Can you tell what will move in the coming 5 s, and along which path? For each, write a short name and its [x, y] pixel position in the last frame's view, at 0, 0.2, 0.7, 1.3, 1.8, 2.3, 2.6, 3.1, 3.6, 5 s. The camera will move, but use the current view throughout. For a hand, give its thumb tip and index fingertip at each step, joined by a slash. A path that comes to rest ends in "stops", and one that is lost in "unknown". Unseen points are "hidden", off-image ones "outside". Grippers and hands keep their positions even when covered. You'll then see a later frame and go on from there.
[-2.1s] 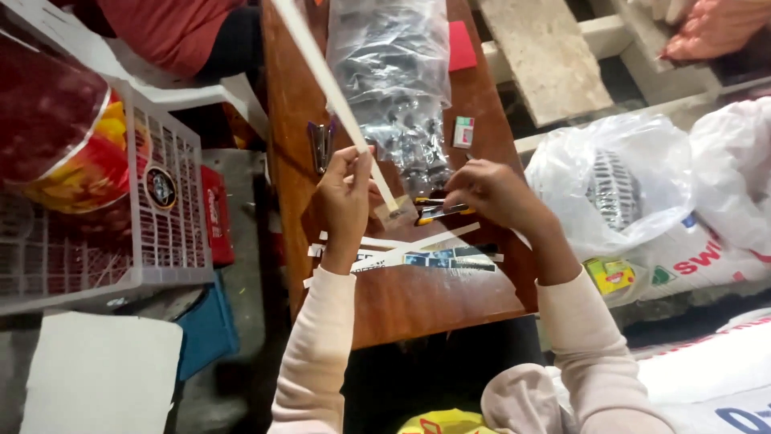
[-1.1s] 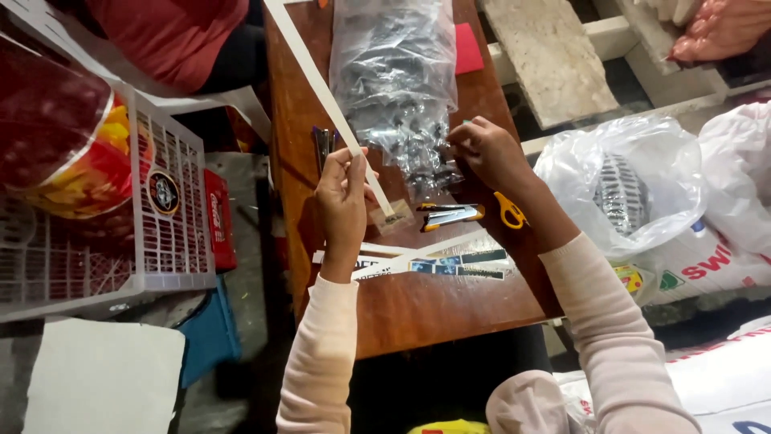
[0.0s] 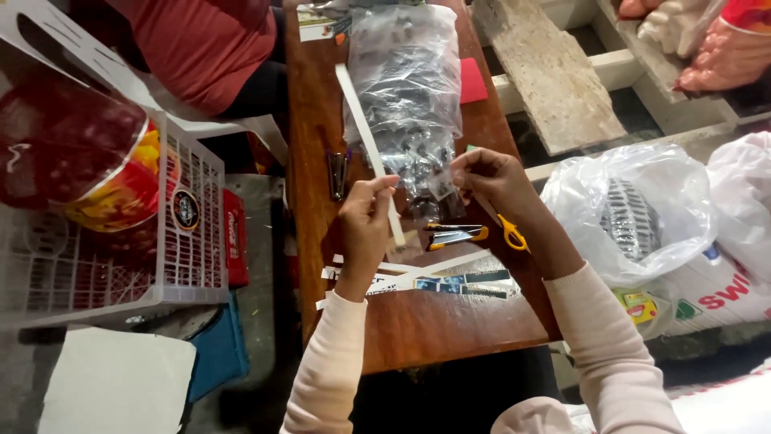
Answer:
long white paper strip: [371, 149] [386, 172] [397, 176] [402, 179] [395, 176] [383, 171] [385, 169] [426, 146] [425, 147] [415, 143]
small clear packet with dark contents: [442, 183] [434, 186] [429, 194] [431, 197] [431, 197] [418, 243] [415, 246] [428, 220] [432, 214] [429, 202]
left hand: [386, 187]/[395, 181] [396, 194]/[405, 183] [416, 196]/[413, 189] [416, 196]/[413, 189] [415, 196]/[413, 185] [405, 199]/[403, 181] [407, 203]/[407, 182] [402, 197]/[419, 197] [430, 214]/[429, 204] [426, 208]/[421, 200]
right hand: [453, 181]/[453, 168] [442, 181]/[443, 174] [431, 186]/[430, 171] [438, 182]/[439, 180] [441, 186]/[443, 187] [417, 232]/[420, 230] [411, 234]/[415, 237] [432, 205]/[431, 207] [433, 200]/[432, 201] [452, 185]/[445, 189]

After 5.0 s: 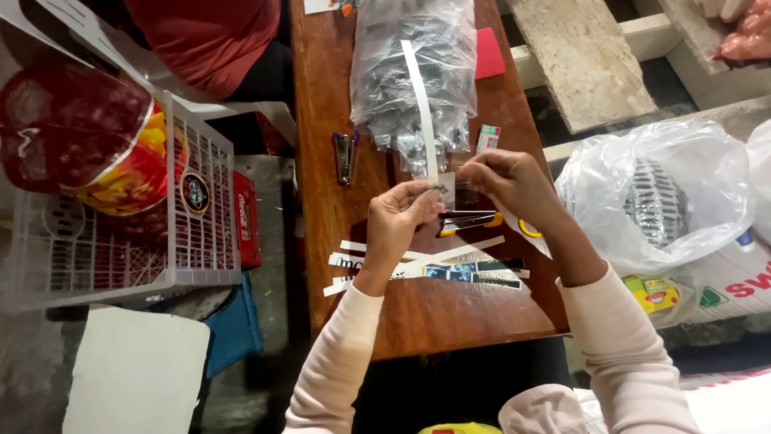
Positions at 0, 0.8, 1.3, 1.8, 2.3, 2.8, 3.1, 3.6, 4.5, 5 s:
long white paper strip: [426, 124] [457, 117] [448, 128] [445, 117] [414, 127] [420, 127] [429, 128] [446, 110] [501, 84] [507, 68]
yellow and black stapler: [470, 222] [470, 222] [470, 222] [470, 222] [458, 223] [475, 169] [479, 174] [473, 196] [464, 199] [463, 197]
small clear packet with dark contents: [441, 188] [456, 193] [454, 203] [451, 203] [433, 193] [435, 192] [442, 194] [448, 199] [444, 200] [441, 201]
left hand: [438, 194]/[433, 186] [418, 177]/[443, 186] [453, 199]/[449, 189] [451, 196]/[448, 188] [432, 187]/[428, 180] [435, 192]/[431, 184] [440, 193]/[438, 184] [450, 203]/[449, 192] [445, 205]/[447, 193] [441, 207]/[447, 195]
right hand: [466, 170]/[458, 173] [454, 177]/[458, 181] [448, 185]/[451, 188] [450, 185]/[451, 183] [466, 238]/[465, 211] [481, 189]/[472, 166] [473, 195]/[469, 160] [456, 224]/[455, 181] [445, 219]/[448, 188] [443, 218]/[445, 195]

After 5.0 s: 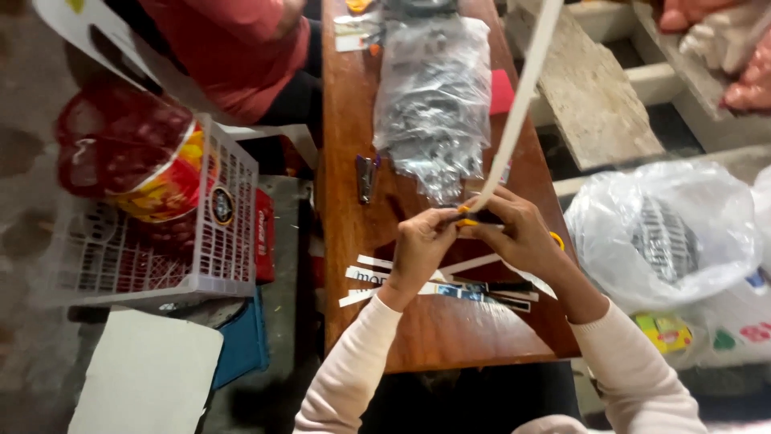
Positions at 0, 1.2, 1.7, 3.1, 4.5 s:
long white paper strip: [522, 102] [362, 145] [416, 155] [397, 154] [417, 151]
yellow and black stapler: [478, 216] [457, 262] stops
small clear packet with dark contents: [458, 218] hidden [438, 222] hidden hidden
left hand: [457, 224]/[463, 214] [379, 186]/[377, 177] [428, 210]/[428, 204] [443, 220]/[436, 203] [439, 209]/[441, 207]
right hand: [460, 234]/[462, 212] [478, 209]/[477, 190] [496, 191]/[487, 179] [548, 190]/[536, 177] [449, 210]/[447, 204]

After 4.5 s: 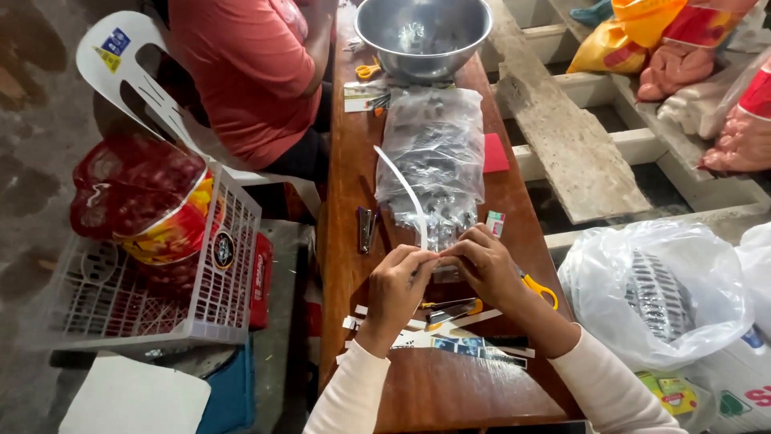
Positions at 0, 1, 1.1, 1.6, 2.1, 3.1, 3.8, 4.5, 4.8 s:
long white paper strip: [417, 205] [438, 209] [447, 207] [458, 205] [453, 207] [444, 210] [438, 207] [454, 199] [453, 205]
left hand: [436, 259]/[439, 257] [451, 277]/[438, 241] [455, 281]/[445, 250] [456, 285]/[451, 245] [450, 269]/[448, 248] [450, 267]/[447, 258] [444, 261]/[443, 254] [454, 267]/[454, 258] [453, 266]/[452, 257]
right hand: [446, 260]/[444, 254] [461, 247]/[462, 242] [455, 251]/[458, 244] [450, 257]/[457, 263] [456, 248]/[453, 260] [466, 242]/[457, 245] [460, 246]/[457, 249] [453, 254]/[454, 254] [451, 253]/[455, 256]

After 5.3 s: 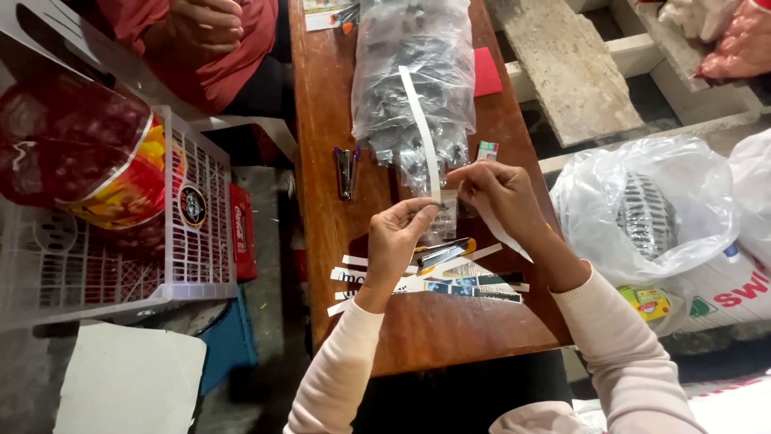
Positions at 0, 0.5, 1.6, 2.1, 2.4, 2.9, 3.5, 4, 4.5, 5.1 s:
long white paper strip: [428, 143] [436, 132] [442, 143] [400, 144] [408, 148] [371, 138] [417, 152] [438, 150] [446, 147] [443, 156]
yellow and black stapler: [446, 253] [446, 253] [446, 253] [440, 258] [439, 259] [469, 228] [489, 185] [480, 203] [480, 208] [484, 190]
small clear packet with dark contents: [443, 225] hidden hidden hidden hidden hidden hidden [446, 230] [449, 235] [452, 241]
small clear packet with dark contents: [443, 205] [444, 216] [446, 218] [422, 209] [427, 203] [412, 202] [434, 207] [447, 216] [451, 220] [453, 225]
left hand: [438, 210]/[437, 201] [442, 213]/[442, 203] [448, 217]/[446, 209] [421, 204]/[420, 199] [422, 201]/[420, 195] [396, 219]/[399, 203] [428, 212]/[426, 203] [442, 218]/[440, 210] stops
right hand: [465, 171]/[448, 182] [438, 199]/[440, 199] [441, 205]/[445, 209] [451, 259]/[449, 237] [431, 285]/[419, 250] [454, 244]/[444, 224] [479, 197]/[471, 173] [472, 222]/[464, 193] [470, 235]/[465, 192] [463, 213]/[466, 172]

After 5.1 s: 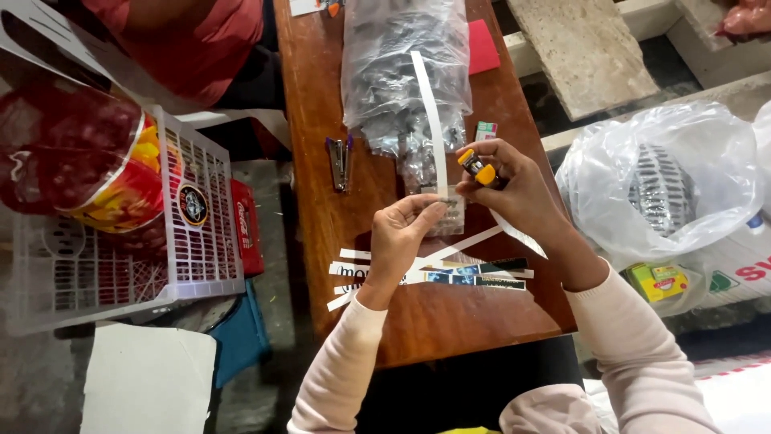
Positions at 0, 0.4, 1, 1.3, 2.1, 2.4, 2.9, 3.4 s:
long white paper strip: [436, 135] [435, 131] [453, 113] [474, 96] [468, 90] [354, 101] [308, 127] [340, 133]
yellow and black stapler: [482, 169] [482, 175] [472, 202] [469, 205] [464, 203] [454, 221] [443, 242] [443, 242]
small clear packet with dark contents: [449, 224] [447, 219] hidden hidden hidden hidden [365, 191] [380, 199]
small clear packet with dark contents: [449, 207] [448, 202] [450, 205] [449, 206] [443, 205] [397, 184] [358, 175] [374, 183]
left hand: [438, 201]/[438, 195] [442, 204]/[442, 196] [447, 210]/[449, 200] [445, 210]/[448, 198] [440, 209]/[444, 198] [397, 182]/[395, 171] [347, 175]/[341, 168] [363, 178]/[360, 175]
right hand: [459, 194]/[460, 150] [460, 202]/[460, 156] [452, 233]/[456, 197] [447, 234]/[458, 204] [441, 225]/[453, 199] [439, 244]/[439, 209] [466, 178]/[463, 166] [435, 227]/[437, 182]

